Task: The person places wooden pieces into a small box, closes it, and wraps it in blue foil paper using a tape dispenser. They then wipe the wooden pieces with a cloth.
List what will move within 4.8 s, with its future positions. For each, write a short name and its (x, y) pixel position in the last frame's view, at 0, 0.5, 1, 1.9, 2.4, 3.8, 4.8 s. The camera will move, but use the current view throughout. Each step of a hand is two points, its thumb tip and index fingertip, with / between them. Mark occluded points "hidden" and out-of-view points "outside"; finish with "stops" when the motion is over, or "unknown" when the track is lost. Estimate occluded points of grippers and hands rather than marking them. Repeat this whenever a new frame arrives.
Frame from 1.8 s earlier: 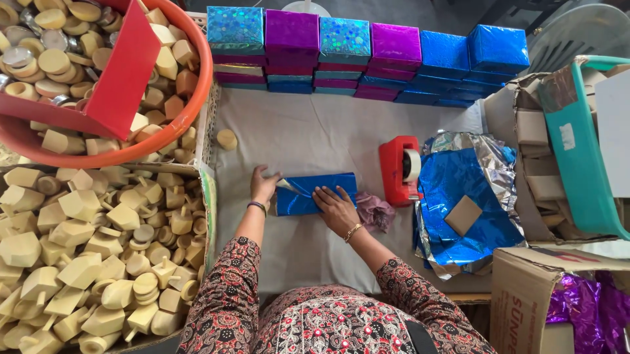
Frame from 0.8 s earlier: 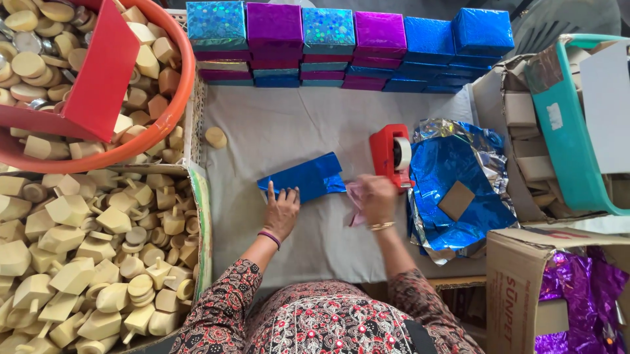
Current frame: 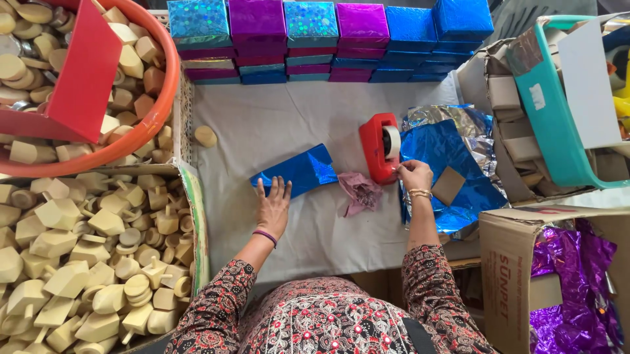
left hand: (282, 201)/(289, 180) (282, 200)/(288, 181) (281, 200)/(288, 181) (282, 199)/(286, 178) (285, 201)/(286, 185) (285, 202)/(287, 185) (283, 190)/(270, 173)
right hand: (398, 165)/(400, 166) (400, 168)/(406, 164) (396, 175)/(409, 168) (399, 177)/(398, 175) (342, 189)/(344, 185) (304, 173)/(319, 166) (307, 185)/(311, 185)

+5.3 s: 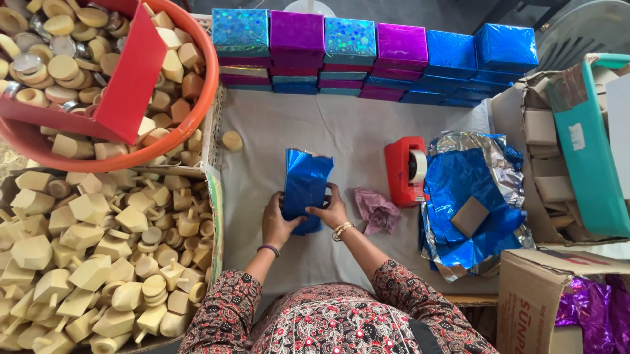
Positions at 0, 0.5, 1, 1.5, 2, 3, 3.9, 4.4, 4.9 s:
left hand: (306, 218)/(283, 193) (304, 194)/(283, 173) (313, 194)/(289, 173) (302, 183)/(294, 171) (307, 181)/(284, 168) (306, 190)/(277, 170) (310, 208)/(310, 190) (304, 212)/(307, 195) (301, 189)/(299, 179)
right hand: (307, 209)/(326, 184) (313, 207)/(321, 186) (313, 203)/(325, 178) (312, 188)/(324, 177) (311, 189)/(324, 178) (318, 189)/(323, 174) (321, 185)/(324, 175) (313, 191)/(328, 165) (312, 188)/(330, 163)

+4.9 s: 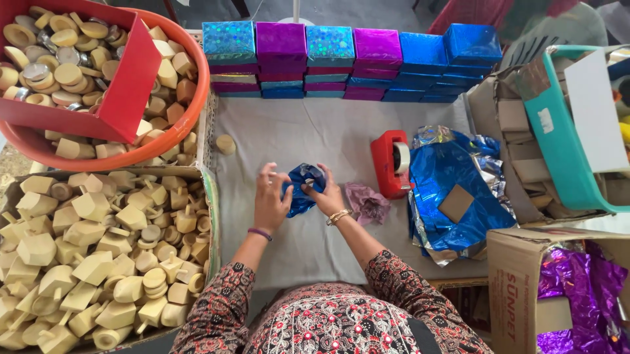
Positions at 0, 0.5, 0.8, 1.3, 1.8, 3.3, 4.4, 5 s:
left hand: (290, 187)/(288, 177) (293, 194)/(299, 185) (293, 193)/(298, 180) (296, 188)/(290, 158) (301, 186)/(302, 184) (294, 189)/(297, 186) (296, 188)/(294, 179) (298, 192)/(291, 178)
right hand: (302, 187)/(319, 163) (316, 186)/(327, 179) (316, 188)/(318, 185) (312, 192)/(310, 189) (313, 187)/(316, 163) (317, 186)/(315, 183) (315, 185)/(314, 186) (315, 188)/(316, 189)

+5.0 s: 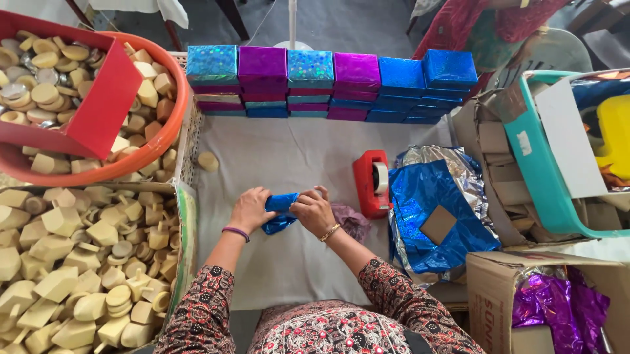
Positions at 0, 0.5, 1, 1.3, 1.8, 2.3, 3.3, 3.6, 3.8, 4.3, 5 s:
small box in blue foil wrapping: (281, 210) (282, 206) (282, 205) (282, 205) (280, 201) (293, 201) (310, 194) (313, 193) (309, 192) (303, 191) (305, 210)
left hand: (276, 213)/(269, 199) (279, 208)/(270, 199) (280, 208)/(269, 199) (279, 207)/(269, 198) (278, 202)/(267, 192) (282, 199)/(268, 194) (306, 197)/(294, 193) (308, 196)/(294, 193) (292, 196)/(283, 193) (286, 211)/(288, 204) (283, 199)/(270, 183)
right hand: (291, 209)/(292, 210) (377, 186)/(378, 187) (386, 197)/(389, 197) (390, 198)/(390, 198) (384, 205)/(398, 196) (382, 218)/(383, 217) (311, 187)/(316, 185) (324, 178)/(337, 177) (365, 169)/(372, 167) (308, 207)/(316, 195) (318, 215)/(321, 201)

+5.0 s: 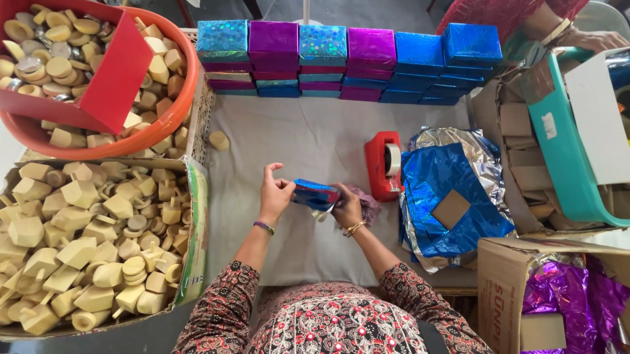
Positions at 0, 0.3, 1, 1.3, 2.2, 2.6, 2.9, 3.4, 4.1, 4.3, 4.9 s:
left hand: (293, 182)/(281, 166) (326, 226)/(317, 191) (344, 195)/(338, 173) (313, 206)/(280, 162) (312, 186)/(306, 180) (302, 190)/(287, 177) (299, 191)/(296, 186) (302, 186)/(280, 176) (300, 186)/(275, 176) (298, 188)/(289, 187) (297, 192)/(288, 181)
right hand: (328, 200)/(331, 186) (327, 201)/(330, 184) (325, 203)/(335, 190) (321, 201)/(329, 183) (317, 188)/(325, 181) stops

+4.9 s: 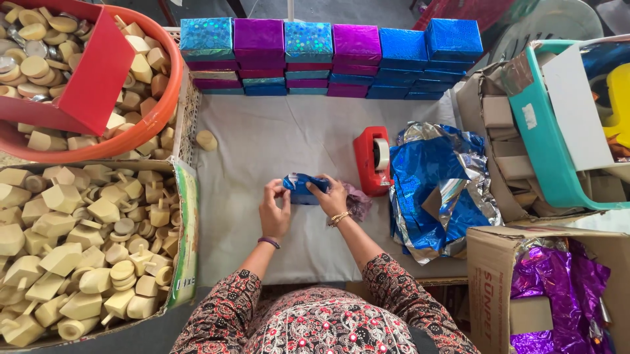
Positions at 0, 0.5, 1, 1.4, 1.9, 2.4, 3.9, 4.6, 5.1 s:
left hand: (289, 191)/(280, 181) (294, 181)/(285, 168) (289, 188)/(282, 172) (286, 191)/(282, 191) (297, 201)/(294, 184) (303, 205)/(298, 185) (286, 190)/(277, 170) (287, 192)/(288, 187) (290, 196)/(290, 188)
right hand: (307, 184)/(315, 180) (307, 185)/(316, 179) (305, 186)/(311, 180) (306, 184)/(310, 179) (306, 183)/(309, 179) (314, 185)/(333, 175) (314, 181)/(316, 168) (317, 181)/(316, 175) (316, 187)/(316, 181)

